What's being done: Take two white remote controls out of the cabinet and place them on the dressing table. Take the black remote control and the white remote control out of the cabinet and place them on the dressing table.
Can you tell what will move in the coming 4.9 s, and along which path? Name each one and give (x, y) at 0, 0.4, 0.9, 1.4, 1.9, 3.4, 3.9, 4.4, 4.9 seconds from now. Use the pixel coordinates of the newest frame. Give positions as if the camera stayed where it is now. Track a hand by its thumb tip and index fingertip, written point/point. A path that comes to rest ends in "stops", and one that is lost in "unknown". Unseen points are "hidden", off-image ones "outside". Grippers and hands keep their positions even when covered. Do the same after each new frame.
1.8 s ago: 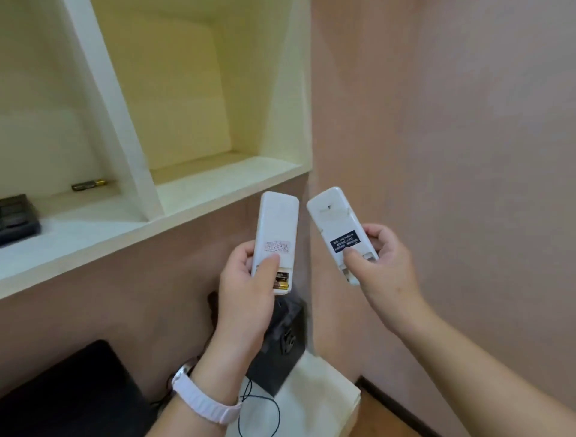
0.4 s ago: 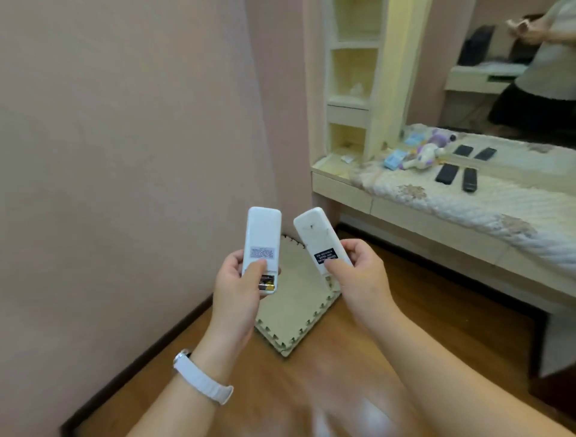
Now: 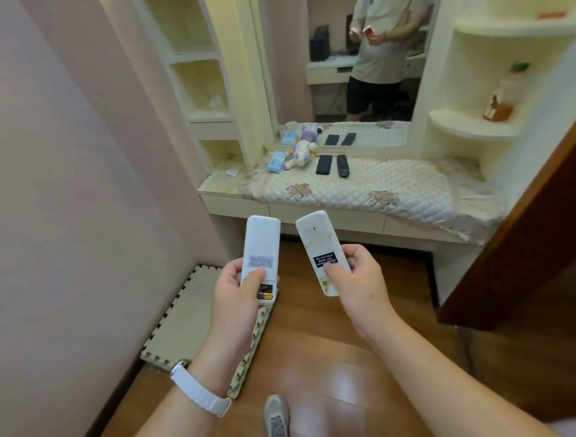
white remote with QR code: (261, 258) (282, 203) (305, 172) (349, 151) (365, 149) (367, 164) (367, 164) (367, 164) hidden
white remote with black label: (323, 252) (348, 212) (355, 183) (381, 167) (391, 170) (384, 178) (384, 177) (384, 177) hidden
left hand: (260, 270)/(261, 259) (278, 206)/(280, 202) (301, 171)/(303, 167) (348, 150)/(350, 147) (367, 147)/(367, 146) (361, 149)/(358, 150) (337, 161)/(331, 158) (302, 194)/(291, 194) (236, 317)/(215, 317)
right hand: (325, 264)/(331, 251) (335, 206)/(340, 194) (341, 170)/(344, 161) (382, 150)/(385, 145) (397, 152)/(400, 148) (386, 158)/(386, 162) (351, 155)/(347, 156) (308, 180)/(301, 183) (244, 298)/(231, 296)

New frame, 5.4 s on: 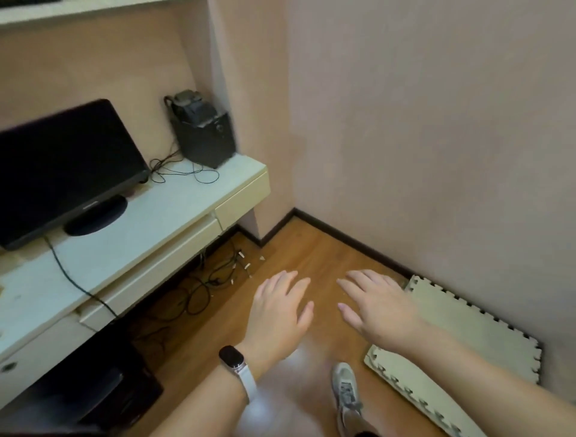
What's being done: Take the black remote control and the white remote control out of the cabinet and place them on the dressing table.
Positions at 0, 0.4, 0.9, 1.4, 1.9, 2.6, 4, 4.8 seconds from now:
left hand: (311, 301)/(309, 275) (294, 211)/(287, 197) (240, 166)/(233, 157) (180, 118)/(176, 111) (156, 62)/(152, 52) outside outside outside
right hand: (341, 305)/(345, 288) (315, 208)/(311, 198) (270, 154)/(266, 152) (208, 105)/(209, 101) (176, 48)/(178, 42) outside outside outside

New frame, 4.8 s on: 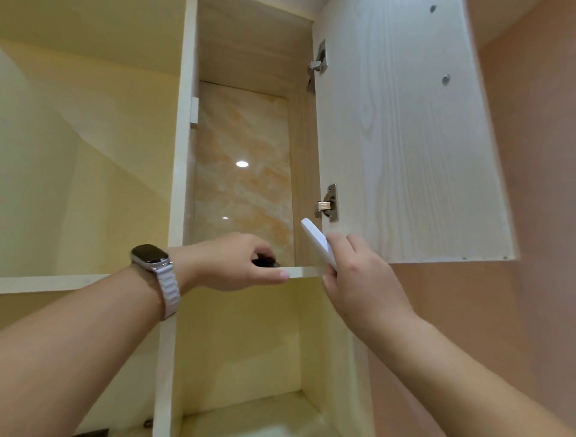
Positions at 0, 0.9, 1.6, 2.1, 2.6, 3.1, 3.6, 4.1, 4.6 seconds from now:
slim black remote: (265, 262) (228, 277) outside outside hidden hidden hidden hidden hidden
wide white rectangular device: (320, 243) (348, 347) outside hidden hidden hidden hidden hidden hidden
left hand: (290, 272)/(275, 272) (207, 290)/(195, 284) outside unknown
right hand: (336, 276)/(331, 256) (340, 353)/(353, 337) outside unknown

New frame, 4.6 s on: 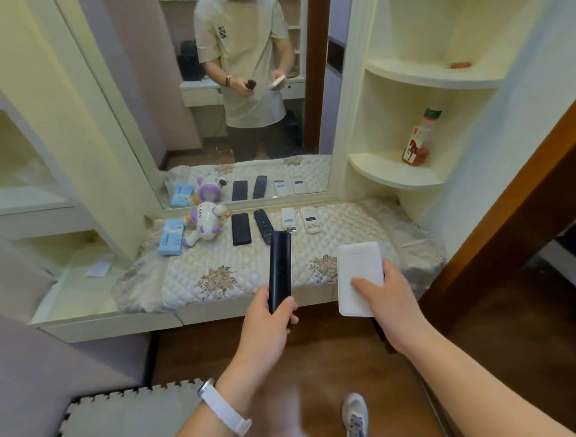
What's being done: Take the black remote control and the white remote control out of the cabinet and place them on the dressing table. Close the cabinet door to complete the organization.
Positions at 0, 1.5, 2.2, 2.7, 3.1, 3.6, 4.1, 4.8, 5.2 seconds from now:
slim black remote: (280, 275) (327, 218) (329, 218) (329, 217) (329, 217) (329, 217) hidden hidden hidden
wide white rectangular device: (361, 279) (351, 222) (351, 228) (348, 224) (345, 220) (345, 220) hidden hidden hidden
left hand: (291, 296)/(291, 288) (328, 210)/(328, 210) (333, 210)/(332, 208) (326, 202)/(319, 198) (302, 214)/(289, 208) (244, 290)/(220, 280) outside unknown
right hand: (353, 279)/(359, 262) (350, 210)/(350, 206) (352, 213)/(354, 211) (340, 197)/(334, 194) (314, 200)/(303, 195) (262, 258)/(248, 252) outside unknown

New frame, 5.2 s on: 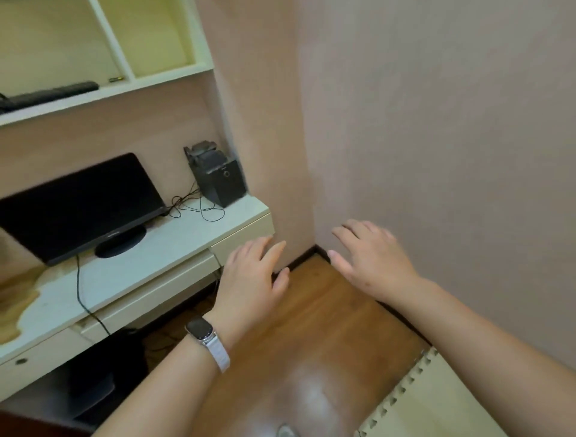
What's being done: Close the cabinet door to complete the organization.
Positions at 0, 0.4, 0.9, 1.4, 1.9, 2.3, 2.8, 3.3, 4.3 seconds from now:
left hand: (283, 270)/(279, 243) (238, 213)/(235, 195) (198, 167)/(197, 154) (193, 134)/(189, 123) (202, 80)/(195, 69) (173, 35)/(168, 21) (126, 11)/outside stops
right hand: (332, 253)/(340, 240) (275, 206)/(285, 197) (224, 158)/(233, 149) (218, 122)/(225, 117) (225, 68)/(226, 61) (206, 8)/outside outside outside outside

